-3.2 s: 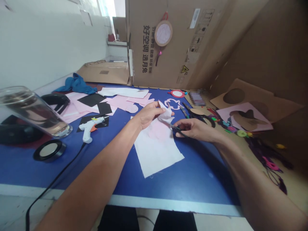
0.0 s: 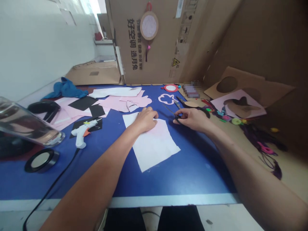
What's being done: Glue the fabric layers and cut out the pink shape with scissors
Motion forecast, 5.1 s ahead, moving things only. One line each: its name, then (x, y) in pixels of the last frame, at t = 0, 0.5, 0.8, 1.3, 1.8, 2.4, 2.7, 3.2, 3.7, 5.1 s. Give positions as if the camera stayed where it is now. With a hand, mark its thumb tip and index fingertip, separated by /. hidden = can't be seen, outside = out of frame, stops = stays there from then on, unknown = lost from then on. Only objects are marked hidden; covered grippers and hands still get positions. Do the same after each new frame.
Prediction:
black-handled scissors: (175, 116) (175, 115) (176, 114) (176, 110) (174, 112) (185, 99) (180, 100) (181, 101) (179, 103) (194, 92)
white fabric with pink patch: (153, 141) (153, 141) (153, 141) (158, 130) (158, 132) (150, 119) (149, 115) (150, 105) (150, 100) (181, 34)
left hand: (155, 122)/(157, 121) (154, 120)/(156, 118) (153, 119)/(155, 120) (151, 106)/(152, 106) (158, 120)/(155, 116) (147, 106)/(147, 102) (142, 103)/(144, 98) (136, 94)/(138, 88) (137, 94)/(141, 84) (155, 35)/(149, 38)
right hand: (173, 121)/(175, 117) (173, 120)/(176, 116) (173, 119)/(176, 116) (171, 118)/(172, 110) (167, 117)/(170, 111) (177, 102)/(178, 102) (175, 103)/(173, 105) (177, 102)/(174, 105) (178, 104)/(172, 107) (198, 93)/(182, 95)

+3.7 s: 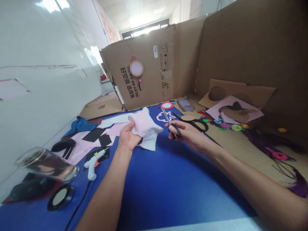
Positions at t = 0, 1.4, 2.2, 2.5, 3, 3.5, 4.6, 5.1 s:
black-handled scissors: (170, 124) (178, 115) (189, 184) (186, 189) (174, 180) (171, 175) (169, 173) (168, 171)
white fabric with pink patch: (144, 127) (137, 107) (153, 151) stops
left hand: (135, 122)/(137, 113) (133, 94)/(132, 90) (161, 177)/(159, 171) (161, 171)/(161, 175) (157, 168)/(160, 175) stops
right hand: (168, 127)/(166, 128) (179, 118)/(170, 118) (187, 190)/(187, 194) (182, 191)/(186, 201) (171, 180)/(174, 193) (166, 177)/(178, 190) (163, 176)/(172, 187) (164, 174)/(172, 186)

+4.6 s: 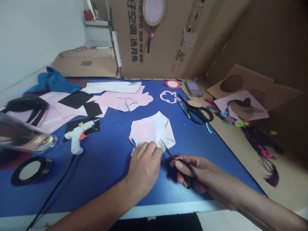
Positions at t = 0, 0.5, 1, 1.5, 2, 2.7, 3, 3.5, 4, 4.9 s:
black-handled scissors: (174, 159) (173, 157) (170, 152) (168, 150) (166, 147) (166, 144) (166, 143) (165, 142) (165, 138) (163, 133)
white fabric with pink patch: (152, 132) (152, 132) (152, 132) (152, 132) (150, 132) (151, 132) (151, 133) (151, 133) (151, 134) (149, 137)
left hand: (157, 154)/(159, 160) (157, 153)/(160, 159) (157, 154)/(161, 161) (157, 154)/(161, 159) (158, 155)/(163, 161) (159, 157)/(165, 161) (159, 157)/(165, 160) (160, 157)/(165, 160) (159, 157)/(167, 157) (160, 159)/(164, 163)
right hand: (172, 163)/(173, 171) (172, 161)/(174, 171) (170, 153)/(174, 166) (167, 151)/(170, 163) (164, 147)/(169, 159) (164, 144)/(169, 155) (165, 140)/(168, 153) (165, 139)/(166, 150) (164, 134)/(163, 144) (161, 131)/(164, 140)

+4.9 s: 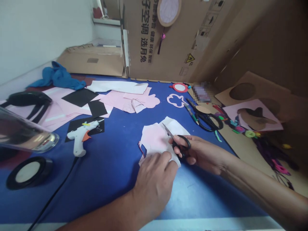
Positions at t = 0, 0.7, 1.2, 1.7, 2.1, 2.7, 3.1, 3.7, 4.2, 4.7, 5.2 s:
black-handled scissors: (174, 139) (171, 137) (173, 136) (173, 135) (170, 133) (166, 131) (167, 129) (169, 129) (179, 121) (183, 118) (203, 112)
white fabric with pink patch: (157, 142) (156, 143) (156, 154) (156, 151) (155, 149) (155, 148) (155, 148) (158, 148) (145, 132) (146, 122) (163, 130)
left hand: (168, 167)/(173, 172) (169, 170)/(174, 174) (155, 127)/(153, 118) (156, 121)/(153, 122) (155, 119)/(151, 121) (154, 118)/(149, 121) (153, 118)/(148, 120) (157, 119)/(150, 121) (139, 110)/(134, 112) (135, 95)/(138, 97) (146, 106)/(150, 107)
right hand: (173, 138)/(174, 147) (169, 140)/(177, 146) (173, 139)/(172, 144) (175, 138)/(169, 142) (171, 135)/(168, 141) (167, 134)/(159, 135) (170, 132)/(161, 135) (174, 129)/(164, 135) (181, 124)/(172, 122) (187, 122)/(174, 116) (211, 119)/(187, 110)

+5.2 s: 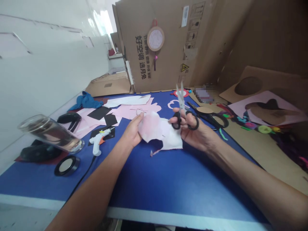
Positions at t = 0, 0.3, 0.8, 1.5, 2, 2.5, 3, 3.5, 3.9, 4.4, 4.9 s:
black-handled scissors: (183, 110) (196, 102) (187, 112) (183, 112) (186, 108) (179, 129) (172, 132) (173, 131) (172, 132) (171, 135) (170, 134)
white fabric with pink patch: (157, 130) (182, 127) (176, 143) (166, 141) (155, 134) (141, 123) (144, 125) (147, 127) (147, 128) stops
long white fabric strip: hidden (148, 124) (122, 130) stops
left hand: (144, 112)/(148, 114) (157, 128)/(152, 134) (162, 121)/(171, 123) (168, 139)/(170, 131) (159, 132)/(159, 126) (144, 121)/(142, 114) (146, 123)/(144, 115) (149, 124)/(148, 117) (149, 125)/(148, 118) (148, 125)/(148, 119) (149, 127)/(149, 122)
right hand: (186, 114)/(174, 111) (202, 102)/(189, 102) (199, 117)/(178, 117) (185, 115)/(175, 113) (184, 110)/(180, 111) (188, 128)/(176, 136) (180, 129)/(167, 138) (180, 131)/(166, 136) (178, 133)/(166, 137) (175, 135)/(165, 139) (175, 136)/(164, 140)

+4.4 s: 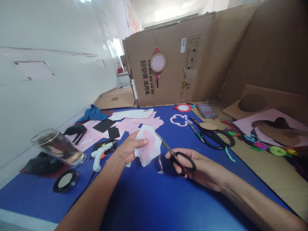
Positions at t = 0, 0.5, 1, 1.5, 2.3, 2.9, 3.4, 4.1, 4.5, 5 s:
black-handled scissors: (172, 154) (172, 154) (171, 154) (171, 154) (172, 156) (172, 156) (173, 153) (177, 146) stops
white fabric with pink patch: (148, 145) (149, 147) (151, 149) (152, 151) (153, 157) (153, 162) (154, 162) (150, 140) stops
ragged fabric offcut with thin tail: hidden hidden hidden hidden (164, 138) (165, 141) (162, 156) stops
left hand: (150, 142)/(150, 135) (151, 143)/(151, 138) (152, 145)/(153, 140) (153, 148)/(155, 143) (155, 154)/(158, 149) (156, 161)/(162, 153) (156, 161)/(163, 149) (150, 135)/(150, 131) (153, 138)/(152, 131) (153, 137)/(152, 126)
right hand: (176, 156)/(166, 158) (176, 157)/(166, 159) (176, 157)/(166, 159) (176, 158)/(166, 160) (178, 160)/(169, 162) (177, 157)/(167, 162) (177, 155)/(167, 158) (173, 149)/(171, 146) stops

